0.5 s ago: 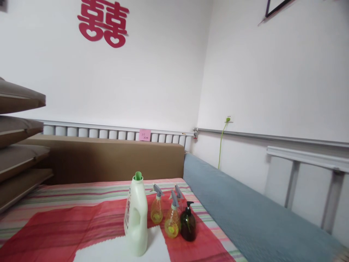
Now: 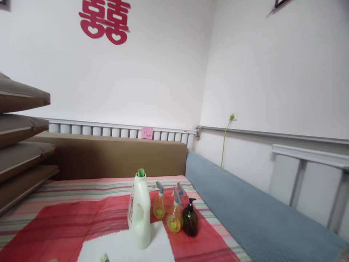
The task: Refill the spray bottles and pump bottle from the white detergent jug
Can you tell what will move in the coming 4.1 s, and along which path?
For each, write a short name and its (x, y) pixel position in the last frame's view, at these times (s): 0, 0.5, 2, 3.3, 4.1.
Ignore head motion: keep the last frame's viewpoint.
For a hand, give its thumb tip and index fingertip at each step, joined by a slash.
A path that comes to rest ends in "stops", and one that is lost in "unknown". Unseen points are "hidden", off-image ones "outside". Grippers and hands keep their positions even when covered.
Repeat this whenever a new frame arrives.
grey trigger spray head with tube: hidden (60, 251) (93, 247) outside (89, 256)

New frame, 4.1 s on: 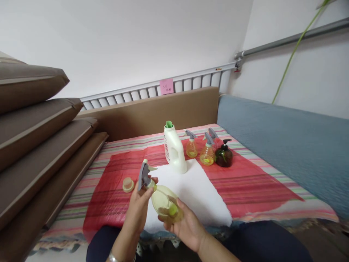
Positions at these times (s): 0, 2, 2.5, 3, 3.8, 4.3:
white detergent jug: (174, 148) (174, 148) (174, 148) (174, 148) (187, 163) (204, 182)
yellow spray bottle: (166, 204) (161, 197) (162, 197) (162, 195) (157, 184) (158, 185)
grey trigger spray head with tube: (145, 175) (152, 172) stops
left hand: (152, 187)/(149, 176) (166, 200)/(155, 186) (166, 202)/(156, 187) (166, 200)/(157, 185) (162, 192)/(154, 176) (163, 194)/(155, 176)
right hand: (176, 198)/(166, 198) (166, 208)/(159, 201) unknown

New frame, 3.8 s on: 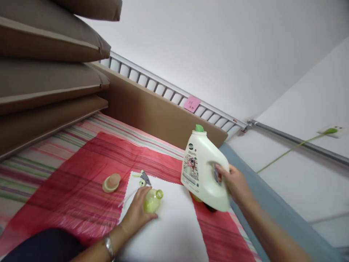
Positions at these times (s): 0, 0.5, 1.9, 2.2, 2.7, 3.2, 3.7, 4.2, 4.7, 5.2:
white detergent jug: (201, 198) (231, 240) (223, 222) (223, 220) stops

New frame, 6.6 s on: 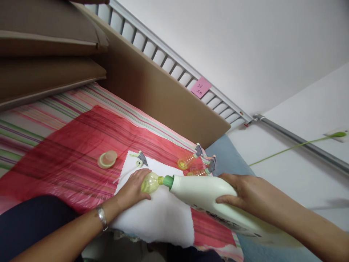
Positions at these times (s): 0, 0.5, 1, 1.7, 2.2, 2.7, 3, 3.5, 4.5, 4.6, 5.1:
white detergent jug: (220, 204) (220, 203) (219, 203) (207, 214) (186, 167) (174, 150) (174, 149) stops
yellow spray bottle: (151, 183) (150, 183) (150, 183) (148, 181) (150, 187) stops
grey trigger spray head with tube: (142, 159) (142, 159) (142, 159) (142, 159) (142, 159) (142, 159) (142, 159) (143, 157) (208, 170) (209, 174) (206, 174)
left hand: (150, 198)/(153, 173) (150, 198)/(152, 173) (150, 198)/(152, 172) (149, 194)/(150, 168) (148, 200)/(151, 173) (147, 203)/(150, 176) (148, 204)/(149, 176) (146, 205)/(149, 177) (149, 201)/(151, 175) stops
right hand: (217, 195)/(220, 188) (217, 196)/(221, 189) (217, 194)/(218, 187) (211, 202)/(211, 198) (206, 172)/(203, 171) (180, 154)/(181, 156) (184, 160)/(186, 157) (145, 154)/(147, 156) (215, 171)/(217, 170) (215, 176)/(217, 176) (206, 177)/(208, 176)

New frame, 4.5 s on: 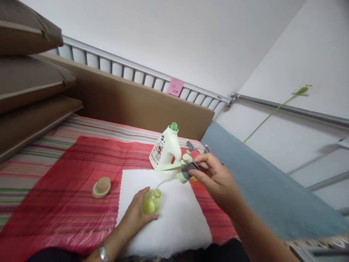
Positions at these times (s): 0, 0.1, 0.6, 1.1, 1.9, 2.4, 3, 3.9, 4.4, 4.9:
white detergent jug: (165, 151) (165, 151) (165, 151) (165, 151) (165, 151) (165, 151) (169, 154) (166, 152) (133, 140) (117, 148)
yellow spray bottle: (152, 202) (151, 202) (152, 203) (152, 202) (150, 203) (148, 207) (155, 208) stops
grey trigger spray head with tube: (187, 170) (188, 173) (186, 173) (159, 184) (161, 180) (155, 184) (151, 186) (152, 187) (154, 187) (155, 186)
left hand: (154, 215)/(149, 188) (154, 215)/(150, 189) (155, 216)/(150, 189) (156, 216)/(151, 188) (154, 214)/(148, 188) (141, 214)/(137, 191) (185, 159)/(180, 159) (185, 156)/(179, 154) (149, 145)/(142, 144) (131, 154)/(124, 153)
right hand: (192, 168)/(195, 166) (192, 173)/(195, 172) (187, 176)/(188, 175) (160, 186)/(162, 186) (161, 186)/(161, 186) (154, 193)/(157, 193) (154, 197)/(153, 190) (154, 196)/(154, 192) (155, 194)/(155, 192) (154, 192)/(157, 194)

